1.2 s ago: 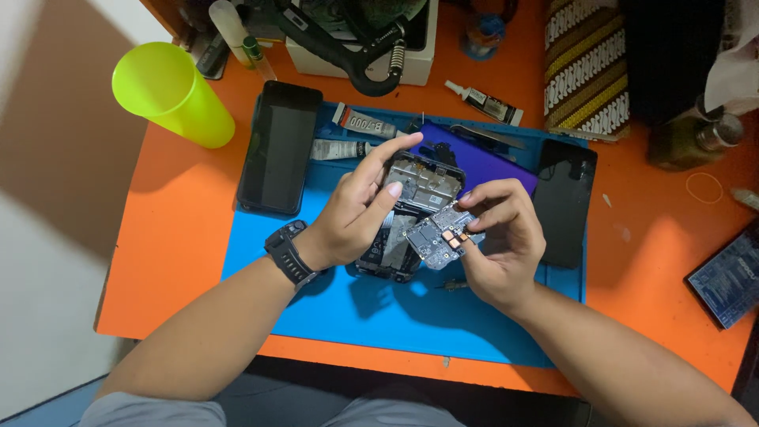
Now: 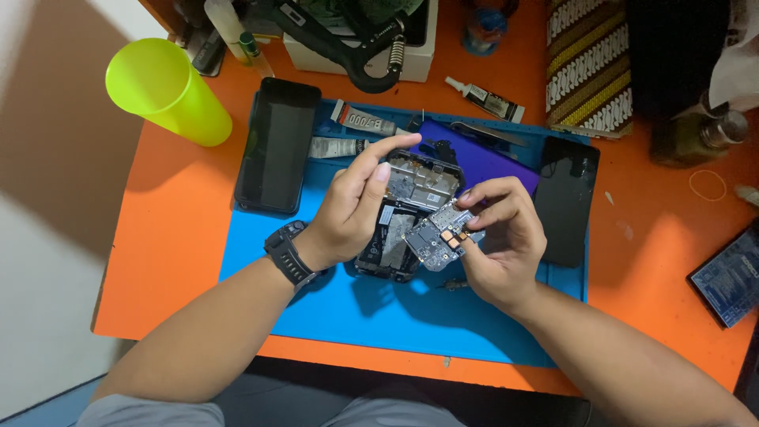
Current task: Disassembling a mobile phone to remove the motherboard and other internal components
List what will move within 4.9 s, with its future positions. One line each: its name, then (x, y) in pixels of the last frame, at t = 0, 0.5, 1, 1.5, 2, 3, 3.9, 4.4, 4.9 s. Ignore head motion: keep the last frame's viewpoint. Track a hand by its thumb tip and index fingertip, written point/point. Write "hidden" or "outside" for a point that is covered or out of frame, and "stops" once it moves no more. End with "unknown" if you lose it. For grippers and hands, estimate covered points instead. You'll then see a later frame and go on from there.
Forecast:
phone motherboard: (442, 235) (446, 233) (444, 240) (432, 201) (425, 197) (417, 176) (401, 174) (413, 174) (295, 94)
opened phone chassis: (406, 216) (409, 211) (412, 215) (410, 222) (406, 227) (403, 226) (399, 217) (407, 219) (395, 236)
left hand: (387, 168)/(417, 130) (435, 277)/(432, 179) (434, 236)/(437, 214) (433, 211)/(430, 192) (432, 208)/(423, 199) (423, 193)/(418, 182) (407, 191)/(406, 180) (416, 188)/(418, 180) (314, 110)/(314, 98)
right hand: (451, 226)/(472, 227) (453, 226)/(478, 224) (441, 229)/(469, 228) (446, 221)/(469, 208) (436, 222)/(471, 199) (433, 235)/(478, 222) (420, 232)/(422, 189) (431, 218)/(425, 213) (425, 221)/(409, 212)

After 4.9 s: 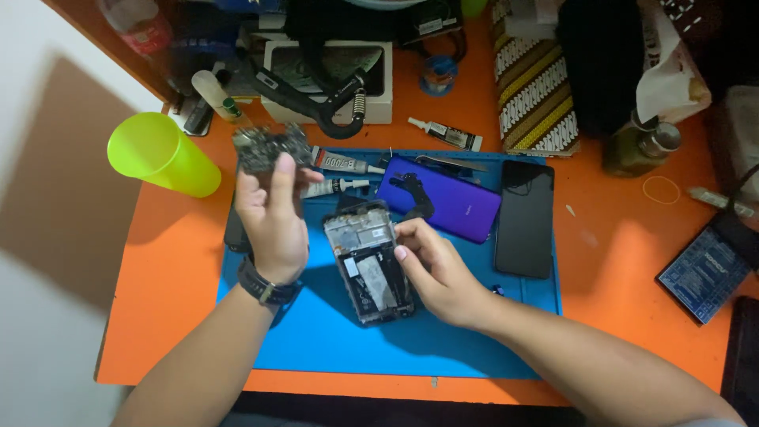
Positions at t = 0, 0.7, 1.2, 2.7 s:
phone motherboard: (272, 147) (373, 223) (387, 234) (404, 232)
opened phone chassis: (369, 263) (363, 299) (357, 303) (370, 299)
left hand: (289, 159)/(289, 149) (383, 234)/(373, 221) (385, 229)/(384, 228) (402, 254)/(399, 213)
right hand: (399, 247)/(385, 240) (384, 263)/(369, 247) (381, 260)/(399, 280) (415, 237)/(422, 210)

